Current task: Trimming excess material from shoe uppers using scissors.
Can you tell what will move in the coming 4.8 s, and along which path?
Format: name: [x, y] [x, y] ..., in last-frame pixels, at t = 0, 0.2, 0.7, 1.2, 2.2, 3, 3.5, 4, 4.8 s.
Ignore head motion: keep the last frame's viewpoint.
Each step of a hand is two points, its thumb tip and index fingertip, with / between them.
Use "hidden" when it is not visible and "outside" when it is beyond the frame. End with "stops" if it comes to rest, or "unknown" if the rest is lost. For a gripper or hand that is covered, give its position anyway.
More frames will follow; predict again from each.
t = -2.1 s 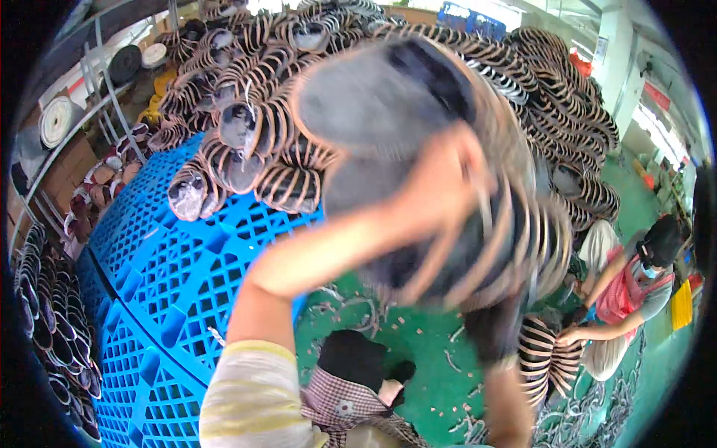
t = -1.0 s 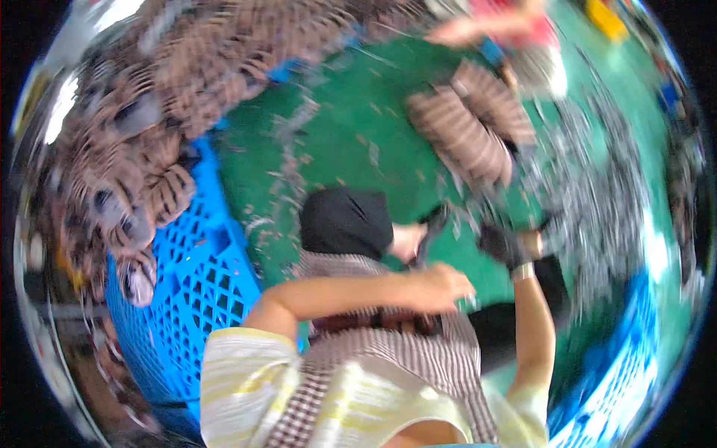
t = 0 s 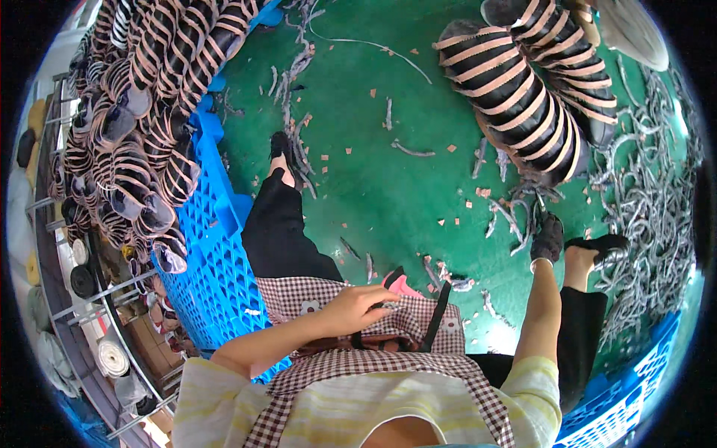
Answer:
black-handled scissors: [540, 211] [541, 213] [595, 301] [621, 381] [517, 426] [539, 400] [545, 394] hidden hidden
black fur-lined shoe upper: hidden hidden hidden hidden hidden hidden hidden [470, 53] [488, 100]
left hand: [389, 315]/[397, 300] [390, 310]/[399, 295] [361, 366]/[371, 354] [380, 389]/[391, 381] [361, 390]/[373, 386] [371, 379]/[384, 379] [371, 369]/[386, 364] [445, 152]/[454, 139] [489, 94]/[487, 97]
right hand: [542, 227]/[547, 216] [541, 232]/[548, 221] [615, 261]/[632, 241] [605, 392]/[616, 380] [499, 427]/[520, 425] [517, 414]/[538, 406] [528, 405]/[552, 395] [493, 397]/[513, 391] [539, 387]/[546, 383]

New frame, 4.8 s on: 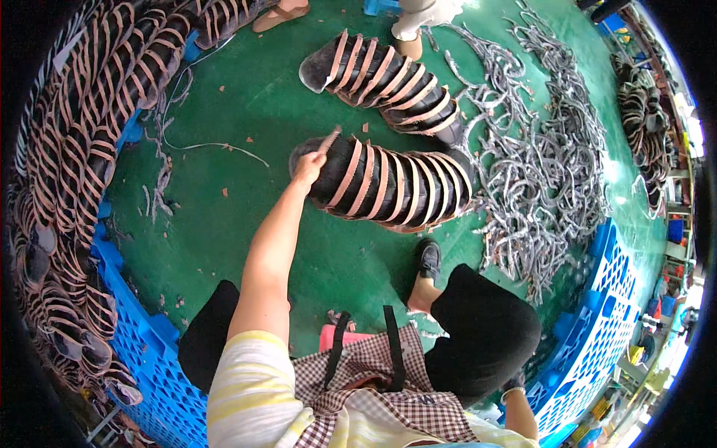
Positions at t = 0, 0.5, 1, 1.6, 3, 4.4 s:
black-handled scissors: hidden [517, 292] [416, 376] [417, 408] [509, 302] [475, 361]
black fur-lined shoe upper: [320, 164] [340, 347] outside [356, 406] [437, 386] [370, 434]
left hand: [325, 155]/[325, 156] [330, 322]/[331, 306] [330, 422]/[335, 401] [344, 363]/[353, 334] [418, 329]/[413, 323] [288, 350]/[295, 359]
right hand: [500, 364]/[506, 356] [514, 315]/[536, 292] [424, 381]/[428, 373] [446, 393]/[427, 408] [485, 330]/[500, 295] [503, 355]/[506, 361]

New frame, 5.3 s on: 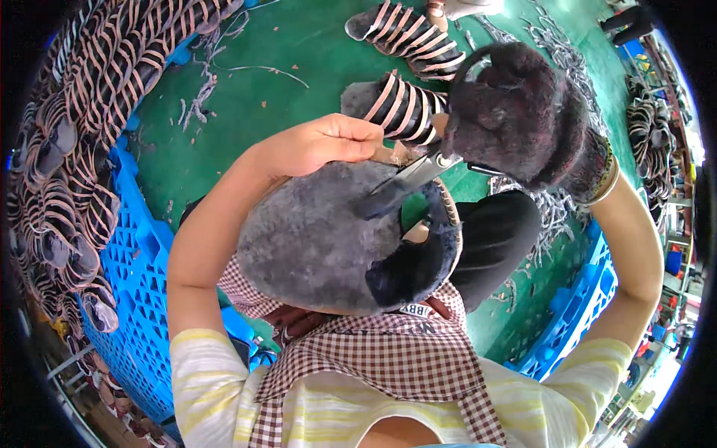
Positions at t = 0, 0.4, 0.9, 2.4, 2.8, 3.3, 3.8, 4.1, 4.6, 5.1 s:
black-handled scissors: [439, 160] [445, 148] [410, 139] [429, 170] [422, 176] [409, 172] [406, 184] [407, 199] [411, 193] [416, 247]
black fur-lined shoe upper: [350, 235] [354, 200] [370, 165] [346, 111] [347, 128] [349, 132] [358, 144] [364, 157] [364, 140] [369, 206]
left hand: [377, 152]/[353, 162] [341, 121]/[341, 135] [344, 125]/[346, 139] [295, 127]/[312, 114] [326, 142]/[343, 136] [373, 171]/[377, 172] [340, 139]/[358, 148] [330, 117]/[350, 121] [361, 161]/[370, 165] [324, 166]/[340, 176]
right hand: [461, 144]/[445, 121] [473, 162]/[460, 140] [428, 167]/[434, 130] [437, 199]/[442, 153] [428, 213]/[438, 161] [404, 221]/[423, 169] [401, 219]/[413, 176] [397, 225]/[416, 184] [402, 226]/[419, 185] [420, 256]/[424, 232]

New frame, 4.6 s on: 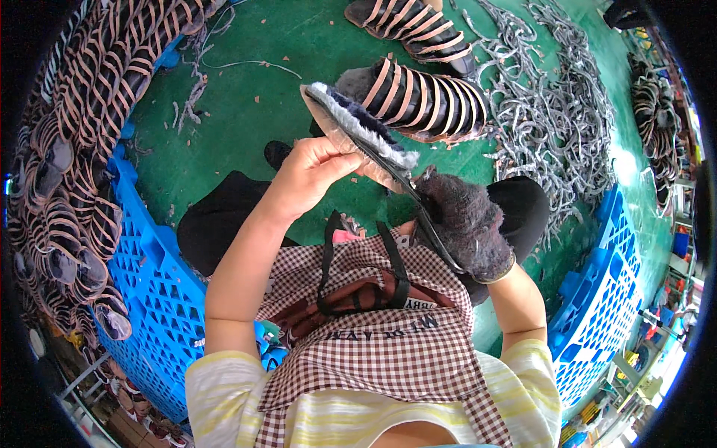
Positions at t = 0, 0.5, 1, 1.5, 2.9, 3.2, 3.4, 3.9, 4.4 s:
black-handled scissors: [412, 190] [420, 247] [441, 225] [440, 216] [446, 148] [413, 155] [459, 158] [447, 116] [422, 121]
black fur-lined shoe upper: [358, 137] [370, 200] [380, 166] [372, 162] [368, 136] [360, 130] [350, 130] [342, 147] [335, 164]
left hand: [356, 160]/[366, 163] [321, 162]/[338, 171] [315, 147]/[334, 140] [325, 156]/[343, 146] [352, 195]/[357, 184] [329, 203]/[337, 192] [311, 206]/[317, 196] [286, 229]/[291, 202] [286, 265]/[294, 199]
right hand: [404, 227]/[420, 182] [424, 256]/[427, 231] [445, 247]/[455, 216] [444, 244]/[452, 204] [435, 183]/[450, 145] [423, 157]/[422, 126] [471, 131]/[472, 113] [459, 139]/[463, 107] [431, 146]/[441, 113]

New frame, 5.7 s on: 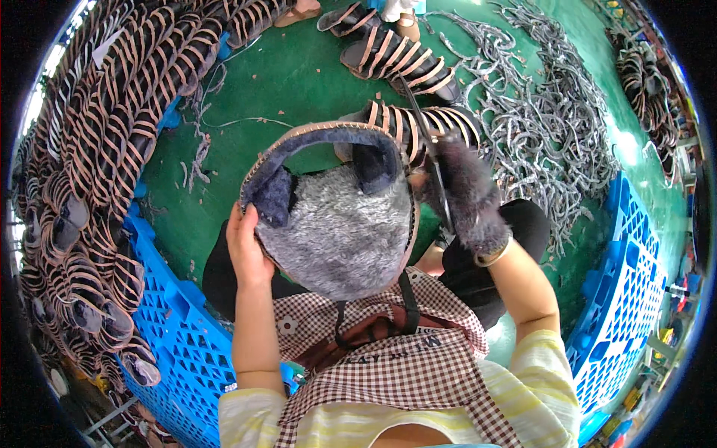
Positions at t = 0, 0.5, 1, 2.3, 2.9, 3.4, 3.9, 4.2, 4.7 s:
black-handled scissors: [430, 151] [413, 145] [444, 124] [422, 213] [447, 237] [513, 198] [517, 171] [510, 175] [510, 147]
black fur-lined shoe upper: [330, 211] [341, 237] [351, 223] [369, 251] stops
black fur-lined shoe upper: [356, 119] [356, 119] [356, 119] [362, 177] [403, 192] [433, 215] [443, 232] [439, 220] [384, 175]
left hand: [249, 207]/[254, 188] [250, 207]/[265, 190] [339, 202]/[334, 200] [339, 161]/[343, 145] [389, 159]/[396, 143] [474, 200]/[476, 184] [452, 181]/[446, 177] [388, 196]/[384, 194] [352, 189]/[360, 169]
right hand: [416, 185]/[430, 133] [449, 158]/[436, 128] [449, 141]/[454, 121] [450, 207]/[425, 179] [471, 231]/[467, 216] [511, 196]/[517, 169] [509, 196]/[512, 169] [497, 204]/[499, 173] [481, 168]/[484, 144]

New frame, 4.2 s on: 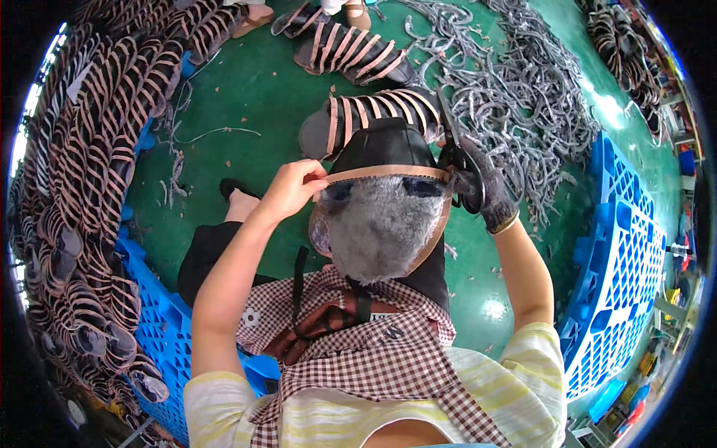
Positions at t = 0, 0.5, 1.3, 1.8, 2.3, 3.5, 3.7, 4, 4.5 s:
black-handled scissors: [456, 146] [435, 113] [433, 132] [329, 211] [332, 219] [378, 296] [395, 274] [384, 243] [375, 229]
black fur-lined shoe upper: [383, 202] [313, 164] [288, 134] [261, 199] [275, 192] [348, 261] [321, 230] [295, 210] [287, 202]
left hand: [329, 185]/[325, 184] [286, 183]/[297, 162] [234, 216]/[238, 174] [252, 214]/[255, 198] [287, 225]/[295, 215] [306, 245]/[317, 241] [279, 234]/[292, 223] [256, 218]/[275, 206] [268, 220]/[284, 204]
right hand: [445, 178]/[444, 145] [402, 141]/[410, 116] [392, 155]/[395, 133] [340, 236]/[329, 194] [341, 251]/[335, 209] [396, 304]/[395, 287] [399, 295]/[397, 267] [392, 270]/[389, 232] [389, 265]/[382, 217]

